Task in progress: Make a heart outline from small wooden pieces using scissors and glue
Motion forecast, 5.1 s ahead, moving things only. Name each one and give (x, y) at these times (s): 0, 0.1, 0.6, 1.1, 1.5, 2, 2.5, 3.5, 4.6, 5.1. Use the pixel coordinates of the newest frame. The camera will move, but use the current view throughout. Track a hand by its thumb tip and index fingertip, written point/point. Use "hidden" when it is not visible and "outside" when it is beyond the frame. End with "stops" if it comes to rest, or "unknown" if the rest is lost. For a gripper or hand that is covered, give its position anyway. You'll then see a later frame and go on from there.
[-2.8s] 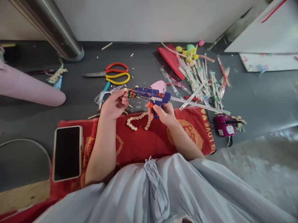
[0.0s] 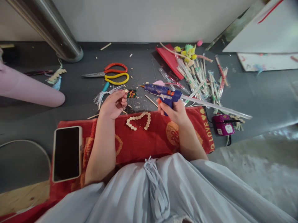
blue hot glue gun: (165, 94) (172, 93) (173, 108) (174, 107) stops
small cluster of wooden pieces: (126, 91) (127, 92) (126, 91) (123, 89) (122, 88) (120, 87) (121, 88) (134, 92) stops
left hand: (127, 90)/(126, 92) (128, 91)/(126, 93) (128, 91)/(125, 93) (123, 89)/(122, 91) (123, 87)/(121, 89) (121, 85)/(119, 88) (122, 85)/(120, 89) (136, 89)/(132, 95) (137, 89)/(132, 95) (134, 93)/(132, 91)
right hand: (160, 102)/(157, 105) (164, 104)/(165, 102) (178, 115)/(179, 107) (161, 107)/(159, 106) (134, 108)/(133, 109) (125, 106)/(124, 108) (132, 103)/(131, 105) (138, 91)/(137, 93) (136, 92)/(137, 93) (136, 94)/(136, 93)

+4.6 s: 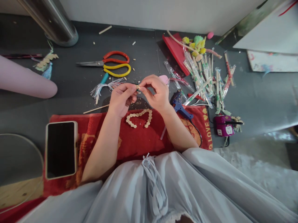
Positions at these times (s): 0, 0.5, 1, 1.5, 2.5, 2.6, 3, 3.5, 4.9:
left hand: (139, 83)/(134, 90) (136, 88)/(134, 85) (138, 91)/(139, 86) (138, 90)/(138, 86) (139, 86)/(133, 91) (139, 86)/(133, 90) (139, 89)/(134, 92) (140, 90)/(135, 90) (139, 92)/(137, 91)

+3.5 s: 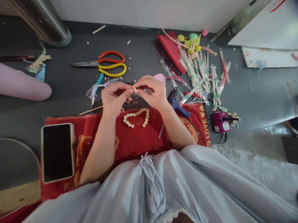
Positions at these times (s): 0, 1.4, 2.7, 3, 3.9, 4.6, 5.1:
left hand: (135, 89)/(131, 89) (135, 91)/(132, 90) (133, 91)/(135, 86) (135, 92)/(135, 87) (128, 85)/(127, 84) (135, 85)/(129, 91) (90, 70)/(101, 83)

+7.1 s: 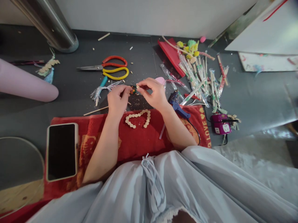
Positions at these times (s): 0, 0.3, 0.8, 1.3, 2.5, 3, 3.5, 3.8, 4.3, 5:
small cluster of wooden pieces: (137, 86) (137, 86) (137, 87) (137, 87) (137, 88) (136, 91) (135, 92) (136, 92) (136, 92) (133, 89)
left hand: (132, 86)/(131, 92) (130, 90)/(129, 90) (131, 92)/(129, 94) (129, 90)/(129, 93) (128, 88)/(129, 82) (136, 89)/(134, 92) (139, 90)/(133, 95) (138, 89)/(133, 95) (139, 89)/(132, 96) (135, 86)/(130, 91)

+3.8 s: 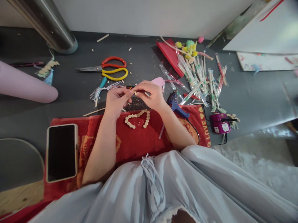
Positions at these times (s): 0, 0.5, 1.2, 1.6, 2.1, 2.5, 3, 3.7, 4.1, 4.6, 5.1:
small cluster of wooden pieces: (135, 92) (135, 92) (132, 90) (120, 84) (127, 87) (106, 80) (128, 87) (132, 89) stops
left hand: (137, 89)/(132, 96) (138, 89)/(132, 96) (134, 86)/(129, 92) (121, 80)/(119, 87) (128, 84)/(124, 89) (104, 77)/(107, 82) (128, 87)/(127, 89) (133, 87)/(128, 96) (134, 88)/(130, 94) (133, 89)/(129, 94) (134, 86)/(130, 94)
right hand: (134, 93)/(132, 92) (134, 93)/(131, 93) (134, 91)/(134, 94) (139, 92)/(136, 87) (137, 93)/(136, 97) (154, 85)/(148, 81) (140, 91)/(137, 91) (134, 91)/(131, 90) stops

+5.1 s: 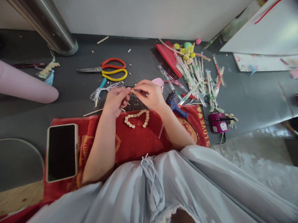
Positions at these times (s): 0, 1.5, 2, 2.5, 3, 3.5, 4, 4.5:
small cluster of wooden pieces: (132, 90) (123, 84) (125, 87) (126, 88) (132, 90) (133, 91) stops
small wooden piece: (128, 103) (128, 103) (128, 103) (130, 97) (133, 90) (134, 91) stops
left hand: (133, 87)/(129, 94) (122, 85)/(121, 89) (124, 87)/(124, 90) (127, 87)/(125, 90) (136, 89)/(132, 94) (137, 90)/(131, 94) (136, 90)/(131, 93) (136, 88)/(131, 95)
right hand: (134, 91)/(131, 92) (135, 103)/(134, 106) (134, 104)/(133, 105) (135, 98)/(133, 98) (134, 91)/(133, 91) (134, 92)/(130, 90) (131, 92)/(133, 92) (131, 93)/(133, 92)

